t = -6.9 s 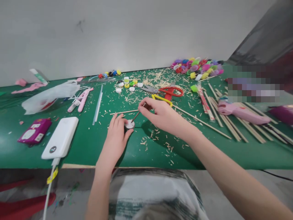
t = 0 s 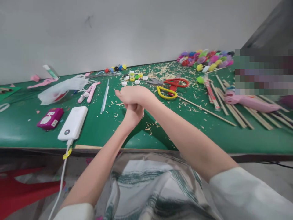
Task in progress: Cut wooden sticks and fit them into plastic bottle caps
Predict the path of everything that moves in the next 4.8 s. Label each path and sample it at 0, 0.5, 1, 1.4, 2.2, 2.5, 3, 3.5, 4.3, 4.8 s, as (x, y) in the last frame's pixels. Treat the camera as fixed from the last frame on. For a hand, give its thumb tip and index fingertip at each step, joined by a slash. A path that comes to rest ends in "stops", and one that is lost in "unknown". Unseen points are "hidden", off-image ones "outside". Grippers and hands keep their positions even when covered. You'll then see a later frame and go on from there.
white plastic bottle cap: hidden hidden hidden (140, 113) (144, 111) (140, 115) (140, 116) (143, 113) (142, 112) (133, 105)
thin brown piercing rod: hidden hidden hidden hidden (147, 103) hidden hidden hidden (140, 98) hidden

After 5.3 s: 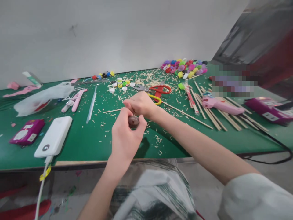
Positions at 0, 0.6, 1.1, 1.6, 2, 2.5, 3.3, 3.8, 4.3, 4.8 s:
white plastic bottle cap: (133, 122) (138, 125) (128, 119) (135, 113) (134, 114) (118, 113) (128, 114) (133, 114) (133, 113) (139, 124)
thin brown piercing rod: hidden (138, 111) hidden hidden hidden (126, 101) hidden hidden hidden (146, 106)
left hand: (141, 118)/(134, 123) (149, 121)/(141, 125) (139, 116)/(134, 117) (139, 120)/(136, 109) (142, 118)/(135, 111) (124, 108)/(121, 111) (140, 114)/(142, 108) (139, 114)/(137, 112) (139, 114)/(137, 110) (150, 122)/(143, 124)
right hand: (121, 102)/(130, 110) (132, 97)/(127, 97) (124, 109)/(122, 109) (129, 109)/(125, 106) (128, 110)/(125, 107) (130, 95)/(127, 95) (130, 92)/(135, 92) (130, 94)/(134, 95) (133, 90)/(136, 89) (138, 82)/(134, 88)

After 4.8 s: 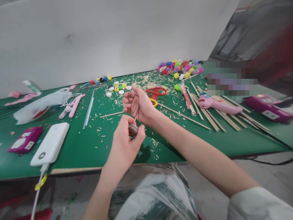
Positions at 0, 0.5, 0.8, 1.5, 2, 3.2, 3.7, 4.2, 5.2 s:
white plastic bottle cap: (133, 130) (148, 137) (145, 132) (127, 132) (108, 131) (122, 119) hidden hidden (117, 123)
thin brown piercing rod: (137, 112) (142, 114) (141, 113) (105, 128) (116, 128) (138, 112) (130, 114) stops
scissors with red and yellow handles: (152, 94) (152, 94) (152, 94) (152, 94) (152, 94) (152, 94) (144, 93) (144, 95) (147, 89)
left hand: (143, 127)/(136, 129) (156, 135)/(150, 137) (151, 128)/(145, 131) (108, 114)/(109, 123) (88, 115)/(114, 111) (121, 123)/(123, 112) (128, 128)/(134, 127) (129, 133)/(129, 128) (118, 124)/(119, 119)
right hand: (132, 87)/(128, 93) (130, 92)/(129, 96) (132, 93)/(132, 96) (138, 107)/(134, 138) (173, 83)/(161, 122) (137, 98)/(135, 100) (144, 95)/(140, 96) (154, 89)/(151, 92) (153, 87)/(150, 88)

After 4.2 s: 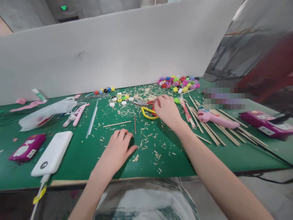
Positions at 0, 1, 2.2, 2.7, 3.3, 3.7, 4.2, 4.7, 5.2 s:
scissors with red and yellow handles: (147, 107) (150, 101) (153, 105) stops
left hand: (133, 143)/(132, 138) (122, 134)/(123, 128) (124, 137)/(121, 132) (125, 137)/(122, 133) stops
right hand: (157, 101)/(153, 103) (156, 99)/(152, 100) (126, 130)/(125, 130) (125, 134)/(127, 135) (122, 135)/(129, 140) (123, 137)/(129, 141) (125, 135)/(131, 139) (119, 130)/(120, 132) (117, 131)/(121, 134)

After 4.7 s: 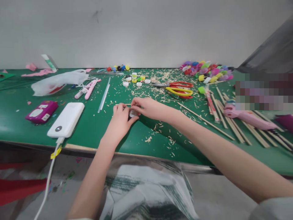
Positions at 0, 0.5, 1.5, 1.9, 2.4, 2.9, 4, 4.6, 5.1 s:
white plastic bottle cap: (134, 114) (134, 114) (133, 113) (126, 103) stops
scissors with red and yellow handles: (174, 88) (174, 88) (174, 88) (174, 88) (174, 88) (174, 88) (170, 81) (155, 82) (155, 82)
red-handled cutters: hidden hidden hidden hidden hidden hidden hidden (172, 86) (155, 82)
short wooden stick piece: hidden hidden hidden (135, 101) (128, 99) (133, 100) (126, 84) (132, 82) (133, 85)
left hand: (137, 117)/(133, 112) (137, 118)/(133, 114) (134, 116)/(132, 110) (136, 104)/(137, 101) (130, 100)/(130, 100) (134, 102)/(134, 103) (127, 85)/(129, 86) (132, 85)/(135, 85) (133, 87)/(136, 89)
right hand: (132, 107)/(132, 110) (131, 108)/(133, 113) (134, 104)/(139, 111) (136, 93)/(139, 107) (172, 84)/(172, 83) (155, 98)/(150, 96) (178, 84)/(175, 90) (175, 91)/(179, 89) (158, 84)/(157, 84)

